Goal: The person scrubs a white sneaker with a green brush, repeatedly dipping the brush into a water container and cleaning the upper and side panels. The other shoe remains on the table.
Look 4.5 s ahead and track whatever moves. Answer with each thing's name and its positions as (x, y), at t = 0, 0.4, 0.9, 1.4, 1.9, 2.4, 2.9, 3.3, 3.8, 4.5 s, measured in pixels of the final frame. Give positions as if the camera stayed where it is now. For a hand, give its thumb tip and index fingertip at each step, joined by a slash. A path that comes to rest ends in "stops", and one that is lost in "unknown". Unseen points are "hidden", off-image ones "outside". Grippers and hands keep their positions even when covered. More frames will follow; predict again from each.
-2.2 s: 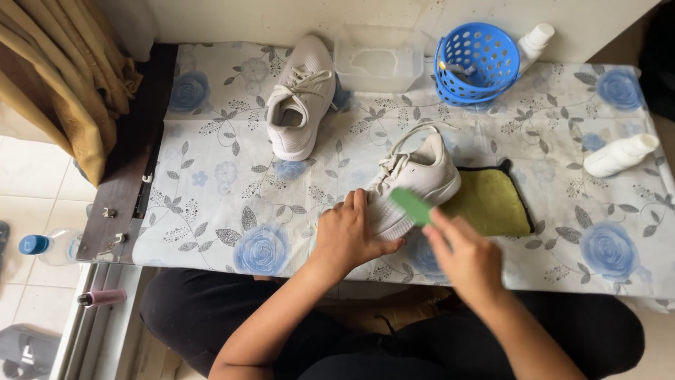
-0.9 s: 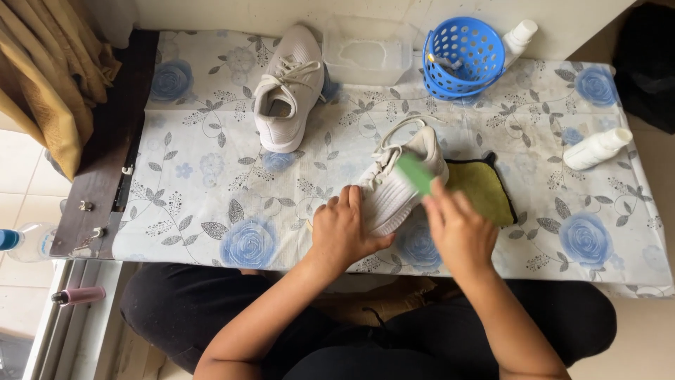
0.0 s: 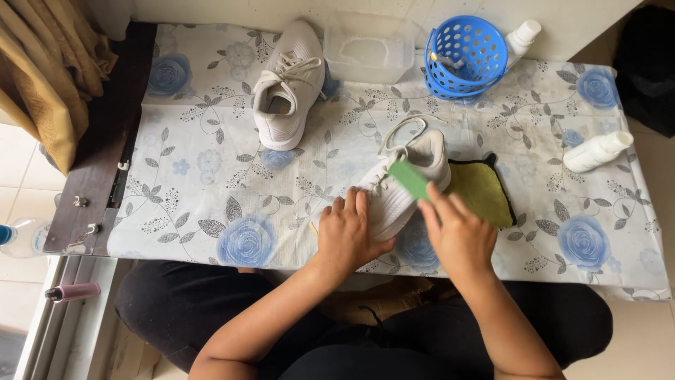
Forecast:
green scrub brush: (412, 182) (410, 177) (403, 192) (428, 163) (384, 206) (404, 185) (435, 153) (433, 156) (430, 172) (438, 176)
white sneaker: (392, 188) (393, 185) (395, 185) (389, 179) (393, 172) (388, 183) stops
left hand: (397, 248)/(359, 199) (397, 245)/(357, 198) (395, 242)/(355, 196) (392, 231)/(352, 189) (388, 231)/(350, 191) (381, 235)/(344, 193) (378, 229)/(341, 189) (380, 227)/(342, 190) (381, 227)/(342, 190) (387, 237)/(346, 195)
right hand: (414, 210)/(422, 193) (414, 206)/(421, 188) (414, 214)/(419, 196) (428, 192)/(434, 175) (400, 215)/(403, 198) (412, 205)/(418, 191) (432, 179)/(439, 168) (432, 181)/(438, 170) (428, 200)/(437, 183) (435, 203)/(446, 188)

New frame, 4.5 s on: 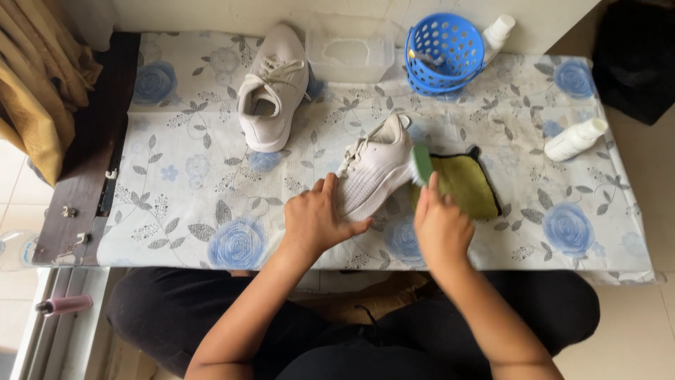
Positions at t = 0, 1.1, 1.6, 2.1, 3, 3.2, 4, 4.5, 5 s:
green scrub brush: (422, 167) (388, 181) (371, 204) (382, 200) (375, 204) (404, 178) (431, 160) stops
left hand: (373, 228)/(332, 190) (376, 226)/(350, 189) (374, 221)/(347, 180) (371, 224)/(344, 180) (372, 230)/(342, 182) (372, 227)/(341, 183) (371, 204)/(354, 180) (394, 169)/(380, 168) (387, 171)/(383, 168)
right hand: (420, 194)/(430, 179) (393, 207)/(401, 188) (382, 222)/(391, 203) (387, 223)/(397, 204) (385, 223)/(397, 207) (404, 205)/(416, 192) (437, 186)/(447, 176) stops

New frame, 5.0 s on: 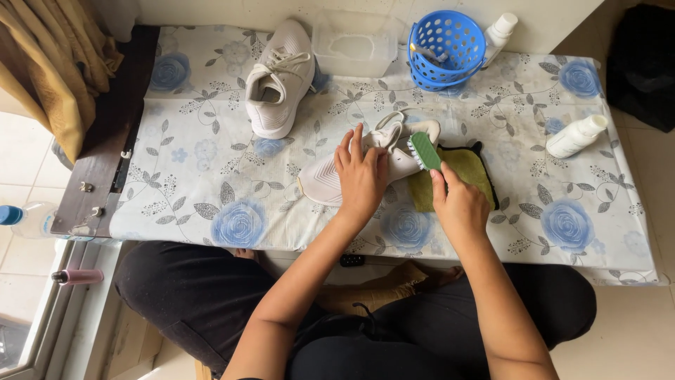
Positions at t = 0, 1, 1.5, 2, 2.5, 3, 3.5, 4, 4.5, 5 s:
green scrub brush: (426, 153) (425, 155) (393, 165) (389, 166) (403, 153) (419, 148) (397, 151) (409, 149) (387, 171) (394, 156)
left hand: (384, 159)/(381, 156) (372, 189)/(355, 171) (355, 206)/(335, 152) (359, 203)/(335, 151) stops
right hand: (433, 175)/(442, 167) (428, 179)/(439, 170) (397, 189)/(408, 171) (392, 189)/(403, 169) (400, 179)/(413, 166) (421, 170)/(434, 156) (401, 173)/(413, 157) (411, 173)/(424, 160) (394, 193)/(406, 176) (394, 180)/(409, 163)

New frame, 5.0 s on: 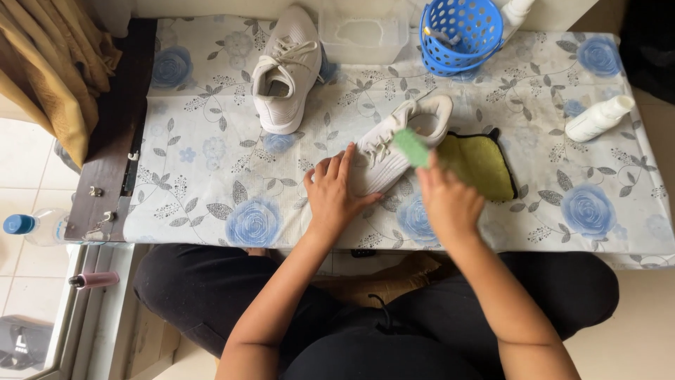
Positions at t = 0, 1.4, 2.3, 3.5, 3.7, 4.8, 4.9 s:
green scrub brush: (412, 149) (435, 132) (442, 118) (446, 124) (405, 157) (411, 154) (422, 145)
left hand: (378, 201)/(348, 146) (381, 201)/(352, 147) (395, 174)/(386, 147) (395, 161)/(390, 159) stops
right hand: (412, 174)/(428, 156) (437, 154)/(448, 143) (431, 153)/(423, 141) (442, 155)/(453, 142) (418, 172)/(430, 156) (426, 168)/(437, 158) (424, 168)/(437, 164)

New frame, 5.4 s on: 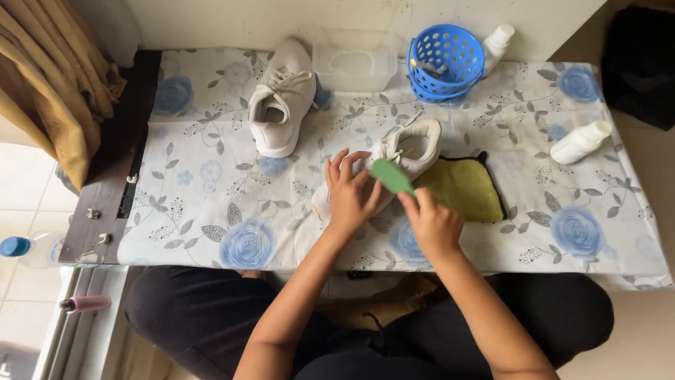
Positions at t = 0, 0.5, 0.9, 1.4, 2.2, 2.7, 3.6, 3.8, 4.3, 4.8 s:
green scrub brush: (393, 177) (447, 141) (436, 161) (380, 192) (446, 157) (445, 159) (384, 189) (369, 202) (362, 213) (408, 188)
left hand: (382, 181)/(376, 180) (382, 180)/(378, 175) (337, 168)/(339, 154) (340, 168)/(338, 157) (348, 170)/(339, 165) (355, 227)/(339, 171) (365, 222)/(336, 174) stops
right hand: (404, 191)/(422, 191) (457, 162)/(458, 177) (441, 182)/(440, 188) (393, 205)/(407, 199) (458, 176)/(452, 181) (453, 177)/(443, 188) (386, 212)/(400, 208) (378, 217)/(392, 213) (378, 225)/(389, 223) (412, 210)/(419, 213)

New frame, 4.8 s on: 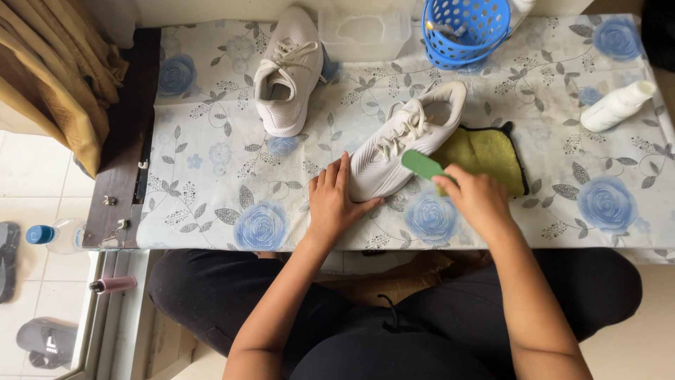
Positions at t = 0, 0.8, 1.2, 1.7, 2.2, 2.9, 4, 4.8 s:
green scrub brush: (424, 166) (384, 199) (448, 160) (383, 0) (371, 36) (387, 41) (420, 172) (401, 198)
right hand: (428, 189)/(435, 192) (406, 205)/(411, 204) (468, 171)/(462, 174) (398, 25)/(406, 6) (378, 39)/(389, 33) (395, 46)/(405, 49) (421, 187)/(445, 183) (411, 204)/(433, 202)

